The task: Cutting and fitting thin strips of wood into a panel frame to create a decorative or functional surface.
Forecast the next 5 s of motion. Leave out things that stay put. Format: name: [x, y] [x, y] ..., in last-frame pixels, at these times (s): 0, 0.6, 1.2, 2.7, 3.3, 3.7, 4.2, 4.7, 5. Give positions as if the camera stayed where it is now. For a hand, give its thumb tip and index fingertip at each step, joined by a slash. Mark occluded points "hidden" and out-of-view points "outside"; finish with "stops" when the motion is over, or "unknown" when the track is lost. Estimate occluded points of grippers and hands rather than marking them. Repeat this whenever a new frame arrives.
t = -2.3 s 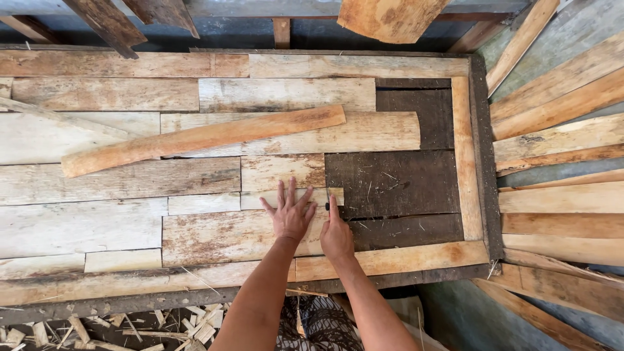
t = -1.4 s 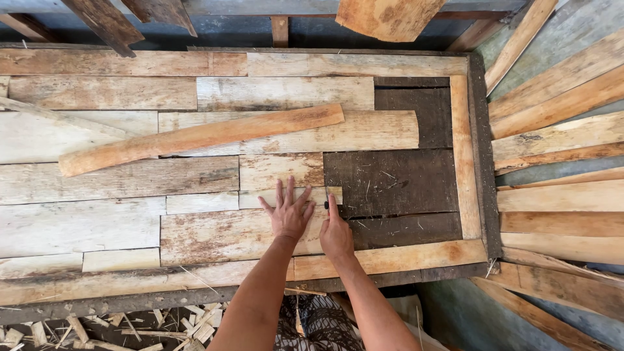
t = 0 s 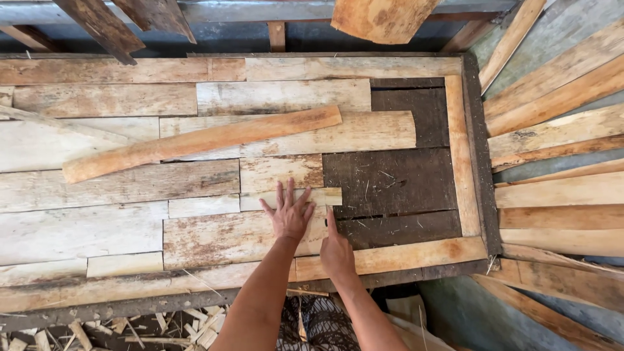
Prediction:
red utility knife: [328, 223] [327, 206] [327, 221] [360, 195] [360, 204] stops
right hand: [325, 239]/[333, 209] [326, 219]/[334, 194] [327, 238]/[333, 206] [358, 204]/[363, 200] [328, 195]/[335, 183] [327, 195]/[338, 191] [328, 194]/[336, 192] [320, 196]/[336, 189] [320, 196]/[334, 192]

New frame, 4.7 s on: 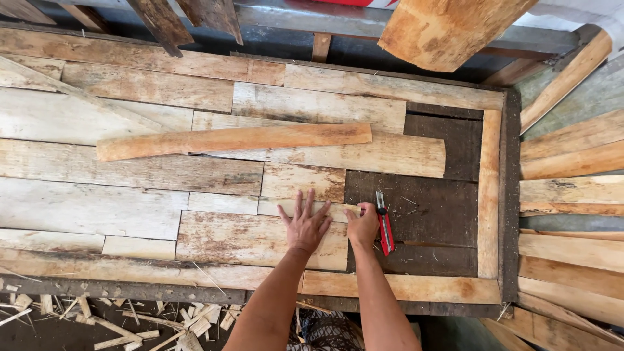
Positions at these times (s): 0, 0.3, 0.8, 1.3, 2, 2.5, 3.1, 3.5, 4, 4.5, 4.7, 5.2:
red utility knife: [384, 225] [384, 225] [384, 225] [384, 225] [384, 225] [368, 217] [349, 223] [353, 223] [357, 237] [353, 227] stops
left hand: [331, 218]/[329, 201] [332, 218]/[329, 202] [332, 218]/[330, 201] [333, 217]/[330, 200] [334, 217]/[331, 200] [333, 217]/[331, 200] [334, 216]/[331, 199] [334, 218]/[332, 200] [334, 219]/[332, 202] [327, 218]/[326, 205] [325, 217]/[325, 205] [319, 222]/[321, 210]
right hand: [345, 209]/[362, 204] [345, 209]/[359, 207] [347, 210]/[359, 208] [342, 214]/[358, 207] [345, 251]/[345, 249] [365, 225]/[371, 214] [348, 239]/[358, 216] [352, 238]/[361, 217] [355, 250]/[360, 232] [350, 237]/[353, 227] [349, 237]/[351, 227] [349, 235]/[350, 231]

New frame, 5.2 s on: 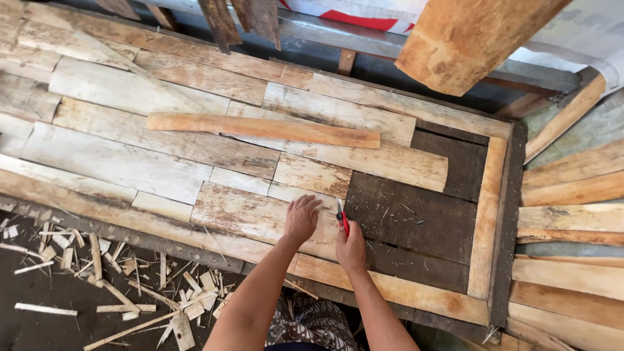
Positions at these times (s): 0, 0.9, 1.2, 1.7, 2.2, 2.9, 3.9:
red utility knife: [343, 219] [253, 209] [215, 207] [203, 203] [200, 191] [125, 170] [126, 161]
left hand: [316, 212]/[320, 202] [204, 207]/[205, 208] [164, 206]/[160, 191] [145, 206]/[144, 192] [145, 199]/[146, 186] [68, 175]/[69, 162] [55, 165]/[62, 153]
right hand: [341, 226]/[343, 224] [252, 214]/[256, 212] [213, 208]/[219, 207] [201, 202]/[208, 202] [198, 191]/[206, 191] [122, 170]/[131, 168] [119, 164]/[133, 152]

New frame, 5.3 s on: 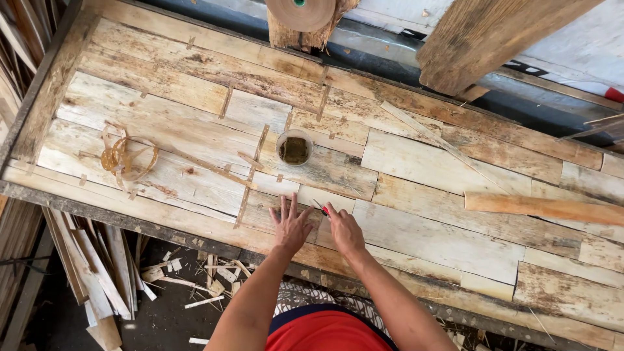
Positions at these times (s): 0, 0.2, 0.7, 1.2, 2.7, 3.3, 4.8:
red utility knife: [325, 210] [323, 208] [323, 207] [324, 208] [335, 207] [375, 215] [365, 221]
plastic cup with sponge: [294, 148] [294, 148] [294, 148] [294, 148] [294, 148] [294, 148] [281, 146]
left hand: [313, 226]/[311, 207] [312, 226]/[310, 200] [313, 224]/[307, 196] [316, 227]/[298, 189] [314, 225]/[297, 194] [312, 224]/[295, 193] [244, 188]/[243, 178]
right hand: [330, 220]/[329, 203] [336, 221]/[327, 202] [334, 221]/[327, 201] [335, 221]/[328, 203] [338, 218]/[338, 211] [373, 215]/[379, 208] [295, 156]/[302, 161]

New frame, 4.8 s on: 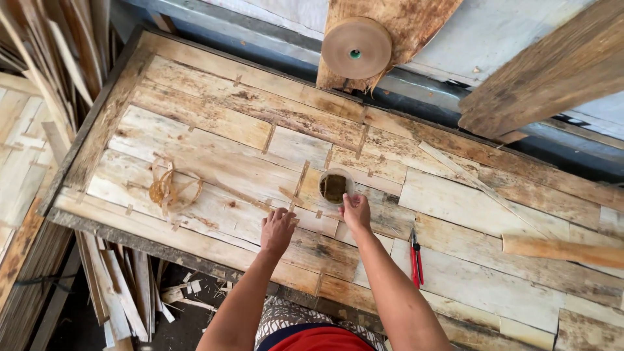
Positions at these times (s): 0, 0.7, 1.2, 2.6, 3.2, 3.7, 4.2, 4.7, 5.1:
plastic cup with sponge: [335, 186] [446, 220] [462, 221] stops
tangled length of brown paper tape: [174, 186] [184, 187] [218, 197] [248, 202] [281, 206] [284, 211] [283, 210] [275, 208] [274, 208]
left hand: [295, 225]/[294, 215] [352, 232]/[357, 225] [402, 258]/[404, 249] [419, 248]/[416, 247] [426, 238]/[422, 237] [416, 242]/[413, 240] [403, 240]/[401, 239] [385, 233]/[386, 226] [383, 225]/[388, 219]
right hand: [345, 194]/[350, 199] [447, 234]/[451, 237] [415, 252]/[411, 247] [441, 243]/[440, 238] [480, 243]/[497, 242] [433, 244]/[429, 238] [411, 244]/[415, 233] [393, 234]/[396, 233] [384, 225]/[381, 233]

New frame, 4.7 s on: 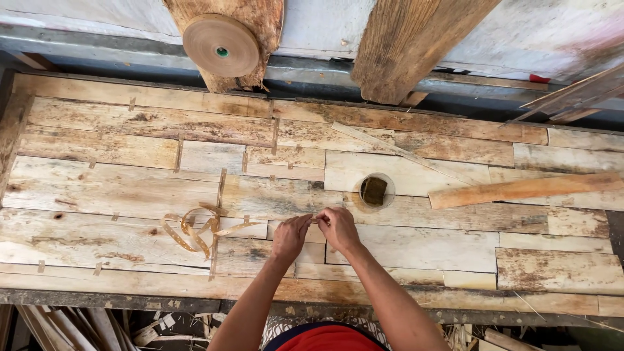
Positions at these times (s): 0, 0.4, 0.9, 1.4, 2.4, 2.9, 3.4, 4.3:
short piece of brown paper tape: hidden hidden [331, 241] [356, 210] [391, 178] [402, 174] [408, 175] [400, 178]
thin pale wood strip: [400, 152] [400, 152] [400, 152] [400, 152] [387, 151] hidden hidden hidden
left hand: [309, 222]/[310, 214] [304, 215]/[309, 208] [296, 197]/[276, 172] [351, 224]/[349, 228] [388, 193]/[388, 197] [399, 189]/[397, 192] [404, 189]/[404, 193] [399, 193]/[400, 197]
right hand: [317, 220]/[320, 219] [312, 213]/[311, 221] [327, 207]/[325, 205] [359, 202]/[360, 202] [405, 164]/[401, 153] [387, 165]/[382, 146] stops

